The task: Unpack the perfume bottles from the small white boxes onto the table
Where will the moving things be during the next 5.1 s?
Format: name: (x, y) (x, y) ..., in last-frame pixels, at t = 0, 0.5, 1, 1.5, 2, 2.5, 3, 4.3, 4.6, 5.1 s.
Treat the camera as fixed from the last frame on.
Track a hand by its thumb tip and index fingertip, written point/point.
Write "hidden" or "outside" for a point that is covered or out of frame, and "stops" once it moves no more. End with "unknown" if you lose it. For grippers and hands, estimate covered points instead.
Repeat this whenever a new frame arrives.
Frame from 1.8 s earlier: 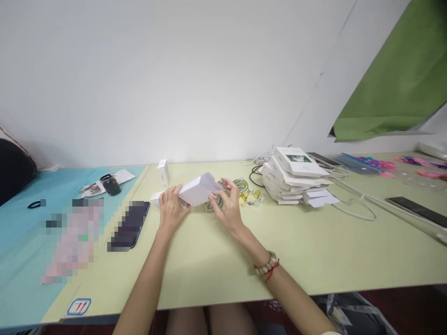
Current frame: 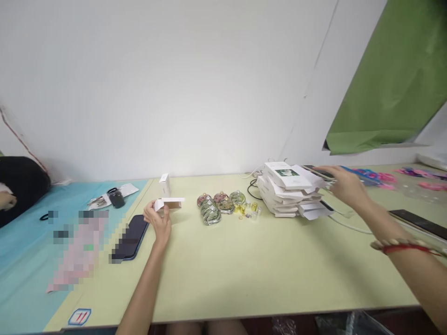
white perfume box: (168, 204) (205, 236) (286, 160) (289, 165) stops
white perfume box: (165, 184) (165, 184) (165, 184) (165, 184) (163, 184) (169, 200) (183, 217) (193, 222) stops
left hand: (164, 206)/(156, 203) (196, 247)/(194, 222) (198, 236)/(202, 226) (190, 229)/(192, 221) (172, 187)/(157, 184) (172, 209)/(167, 205) (174, 221)/(179, 218) (200, 234)/(195, 210) (198, 232)/(192, 208) (199, 233)/(196, 210)

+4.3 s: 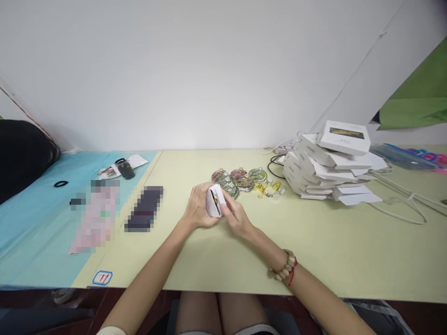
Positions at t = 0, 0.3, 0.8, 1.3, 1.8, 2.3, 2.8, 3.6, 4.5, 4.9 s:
white perfume box: (213, 200) (214, 196) (217, 199) (220, 200) (211, 204) (208, 198) (206, 194) (208, 194) (206, 199) (208, 202)
gold spray cap: hidden hidden hidden (223, 197) (221, 196) (219, 194) (225, 186) (281, 186) (277, 186) (277, 186)
left hand: (220, 212)/(215, 187) (217, 210)/(211, 184) (218, 211)/(216, 186) (221, 214)/(223, 187) (215, 216)/(221, 193) (215, 208)/(218, 184) (209, 204)/(211, 181) (211, 204)/(211, 183) (213, 209)/(217, 189) (215, 215)/(222, 192)
right hand: (221, 205)/(217, 187) (227, 200)/(219, 187) (220, 207)/(216, 200) (223, 205)/(225, 201) (220, 209)/(219, 203) (222, 199)/(219, 192) (231, 190)/(227, 183) (276, 186)/(279, 184) (220, 202)/(220, 201) (218, 208)/(213, 208)

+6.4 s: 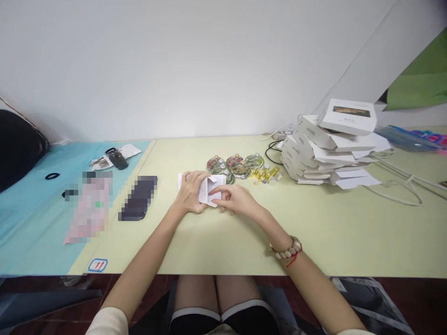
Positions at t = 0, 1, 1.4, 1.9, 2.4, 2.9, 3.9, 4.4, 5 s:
white perfume box: (202, 188) (202, 192) (208, 192) (204, 185) (180, 180) (173, 178) (166, 177) (161, 178) (183, 177)
white cardboard insert: (214, 189) (212, 194) (219, 195) (221, 184) (205, 185) (203, 185) (200, 179) (197, 171) (216, 183)
round glass perfume bottle: hidden hidden hidden hidden hidden (217, 187) (247, 168) (241, 174) (244, 175)
left hand: (207, 201)/(211, 178) (207, 205)/(208, 178) (215, 206)/(222, 182) (208, 197)/(217, 175) (193, 194)/(202, 170) (204, 194)/(208, 173) (197, 188)/(197, 168) (199, 183)/(189, 161) (212, 191)/(205, 167)
right hand: (214, 203)/(210, 198) (207, 201)/(208, 183) (214, 190)/(214, 190) (218, 185)/(214, 181) (221, 183)/(215, 181) (218, 184)/(213, 179) (258, 164)/(254, 161) (247, 171)/(243, 170) (218, 188)/(218, 170)

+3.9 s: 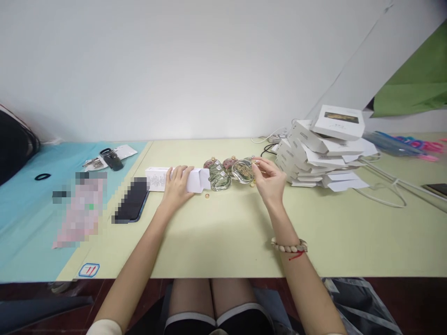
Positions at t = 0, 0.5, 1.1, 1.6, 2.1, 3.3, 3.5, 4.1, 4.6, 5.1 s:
white perfume box: (162, 179) (158, 179) (179, 179) (184, 175) (187, 176) (199, 184) (248, 136) (340, 108) (346, 105) (355, 106)
white cardboard insert: (196, 181) (193, 173) (212, 185) (338, 139) (402, 125) (373, 140) stops
left hand: (194, 189)/(194, 169) (195, 185)/(186, 162) (209, 193)/(201, 169) (187, 182)/(179, 163) (189, 184)/(180, 165) (208, 192)/(201, 183) (206, 185)/(193, 168) (190, 184)/(191, 182) (196, 187)/(195, 176) (198, 175)/(199, 175)
right hand: (253, 166)/(250, 164) (243, 173)/(239, 172) (214, 190)/(215, 172) (339, 156)/(376, 152) (410, 129)/(435, 123) (212, 199)/(200, 178) (267, 155)/(257, 130) (353, 119)/(347, 100) (349, 123)/(350, 93) (274, 224)/(267, 206)

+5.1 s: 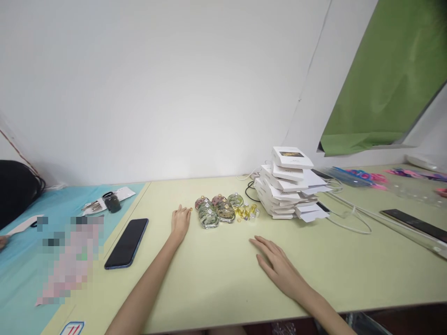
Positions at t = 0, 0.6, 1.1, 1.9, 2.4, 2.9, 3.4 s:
small gold ring: (190, 208) (192, 215) (215, 247) (235, 242) (240, 223) stops
left hand: (190, 213)/(191, 212) (192, 217)/(194, 217) (215, 251)/(216, 245) (191, 248)/(190, 240) (142, 236)/(122, 238) stops
right hand: (260, 257)/(251, 239) (262, 258)/(254, 239) (251, 258)/(244, 247) (238, 243)/(235, 243) (242, 228)/(241, 226) (242, 224)/(239, 222) (243, 224)/(239, 222)

